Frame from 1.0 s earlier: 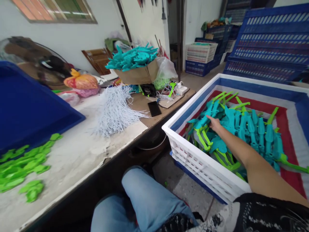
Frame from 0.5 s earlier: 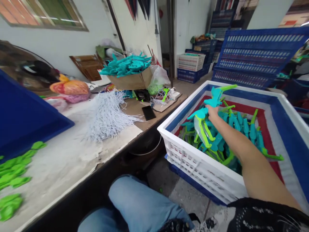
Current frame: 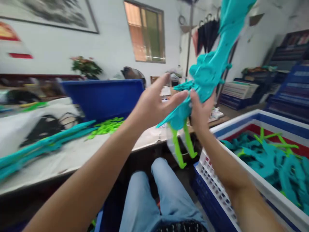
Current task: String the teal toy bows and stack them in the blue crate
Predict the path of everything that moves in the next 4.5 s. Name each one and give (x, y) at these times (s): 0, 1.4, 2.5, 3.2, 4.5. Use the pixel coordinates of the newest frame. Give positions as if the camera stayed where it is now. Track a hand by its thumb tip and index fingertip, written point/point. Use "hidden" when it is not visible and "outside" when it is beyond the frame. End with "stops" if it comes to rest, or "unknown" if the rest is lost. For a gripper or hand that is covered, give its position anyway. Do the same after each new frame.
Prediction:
teal toy bow with green tips: (205, 81) (142, 175) (141, 170) stops
teal toy bow with green tips: (211, 70) (148, 211) stops
small green plastic cap: hidden hidden (142, 138) (139, 168) (138, 166)
left hand: (185, 97)/(172, 78) (140, 182)/(138, 179) (142, 173)/(137, 165) (139, 161)/(141, 166) (146, 176)/(141, 166)
right hand: (180, 96)/(200, 85) (149, 185)/(146, 185) (138, 141)/(144, 137) (139, 171)/(139, 171) (127, 142)/(125, 140)

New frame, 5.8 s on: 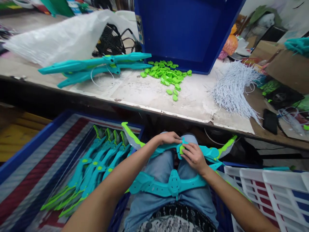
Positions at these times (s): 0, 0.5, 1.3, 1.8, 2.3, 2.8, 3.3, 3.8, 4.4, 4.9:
small green plastic cap: (175, 98) (175, 98) (175, 98) (175, 98) (175, 98) (175, 98) (175, 98) (175, 98) (178, 107) (175, 186)
left hand: (184, 144)/(182, 145) (183, 150)/(182, 145) (184, 150)/(180, 146) (184, 152)/(179, 146) (185, 151)/(179, 146) (186, 152)/(182, 147) (187, 150)/(181, 146) (186, 153)/(183, 144) (174, 159)/(178, 152) (180, 172)/(176, 179)
right hand: (182, 154)/(179, 151) (180, 153)/(183, 139) (179, 153)/(181, 140) (179, 154)/(181, 140) (180, 154)/(182, 140) (184, 154)/(183, 147) (182, 152)/(182, 135) (181, 104)/(177, 103) (177, 110)/(176, 105) (178, 193)/(173, 189)

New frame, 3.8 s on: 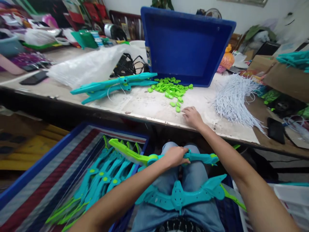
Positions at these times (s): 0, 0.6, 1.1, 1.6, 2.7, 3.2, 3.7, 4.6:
teal toy bow with green tips: (178, 197) (179, 194) (179, 198) (179, 198) (180, 198) (180, 193) (186, 201) (188, 205)
small green plastic cap: (178, 110) (180, 118) (180, 199) (179, 201) (180, 197) (180, 189) hidden hidden
small green plastic cap: hidden (178, 105) (178, 105) (178, 105) (178, 105) (178, 103) (194, 125) (188, 206)
left hand: (190, 163)/(186, 154) (178, 170)/(182, 162) (184, 182)/(181, 191) (183, 197)/(183, 192) (179, 198)/(180, 184) (173, 206)/(180, 185) (188, 206)/(182, 198) (191, 196)/(188, 199)
right hand: (183, 115)/(180, 114) (180, 120)/(178, 117) (182, 206)/(178, 201) (179, 202)/(178, 192) (182, 174)/(177, 166) (177, 105)/(178, 104) (194, 125)/(192, 121) (189, 212)/(184, 206)

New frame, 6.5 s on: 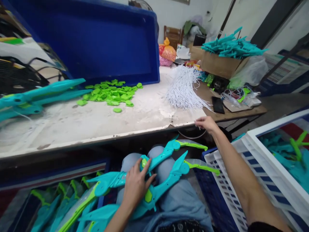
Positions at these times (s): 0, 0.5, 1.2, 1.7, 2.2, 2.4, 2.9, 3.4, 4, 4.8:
teal toy bow with green tips: (148, 197) (148, 199) (148, 199) (150, 199) (150, 198) (148, 198) (150, 219) stops
small green plastic cap: (148, 196) (147, 196) (147, 196) (150, 196) (150, 196) (149, 195) (147, 218) stops
thin white bowstring: (193, 117) (215, 145) (216, 147) (212, 146) (212, 145) (208, 145) (193, 177) (170, 225) outside outside
thin white bowstring: (194, 117) (212, 143) (212, 142) (211, 142) (211, 142) (213, 139) (201, 140) (200, 142) (198, 136) (197, 136)
left hand: (152, 172)/(150, 159) (202, 192)/(203, 194) (213, 182)/(215, 181) (217, 181)/(219, 184) (222, 181)/(220, 186) (220, 181)/(219, 185) unknown
right hand: (193, 123)/(195, 123) (222, 171)/(222, 171) (225, 177)/(223, 178) (223, 179)/(221, 180) (224, 179)/(221, 179) (225, 175)/(223, 176) (221, 174)/(221, 175) (222, 170)/(223, 171) (210, 154)/(209, 154) (208, 156)/(205, 156)

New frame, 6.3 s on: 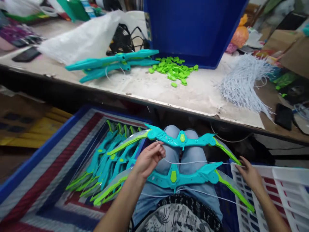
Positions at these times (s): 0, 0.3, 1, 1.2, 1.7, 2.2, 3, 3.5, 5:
teal toy bow with green tips: (182, 140) (182, 140) (181, 136) (181, 136) (181, 136) (182, 136) (163, 142) (167, 140) (167, 143)
thin white bowstring: (198, 162) (177, 168) (92, 161) (94, 157) (84, 156) (94, 156) (51, 180) (77, 162) hidden
left hand: (161, 144)/(162, 143) (164, 147)/(165, 146) (118, 128)/(123, 130) (121, 123)/(125, 124) (118, 122)/(123, 123) (122, 121)/(122, 120) (121, 133)/(123, 131) (125, 130)/(132, 130) (114, 129)/(118, 127)
right hand: (236, 162)/(239, 155) (194, 146)/(192, 138) (174, 137)/(168, 131) (174, 138)/(168, 131) (174, 138)/(169, 131) (174, 138)/(168, 132) (117, 130)/(122, 132) (131, 82)/(133, 86) (115, 126)/(112, 128)

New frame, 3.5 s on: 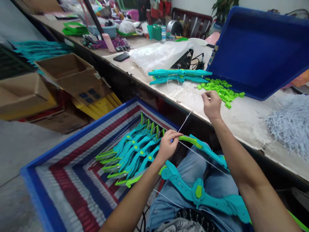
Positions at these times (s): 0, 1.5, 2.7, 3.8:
teal toy bow with green tips: (217, 159) (224, 162) (226, 166) (223, 175)
small green plastic cap: hidden hidden (226, 164) (224, 173)
thin white bowstring: (176, 205) (176, 205) (176, 205) outside
thin white bowstring: (203, 158) (241, 183) (180, 150) (168, 192)
left hand: (180, 134)/(183, 135) (178, 131)/(178, 130) (151, 165)/(151, 165) (140, 172)/(142, 171)
right hand: (198, 98)/(197, 102) (177, 129)/(174, 129) (181, 140)/(178, 139) (165, 176)/(161, 167)

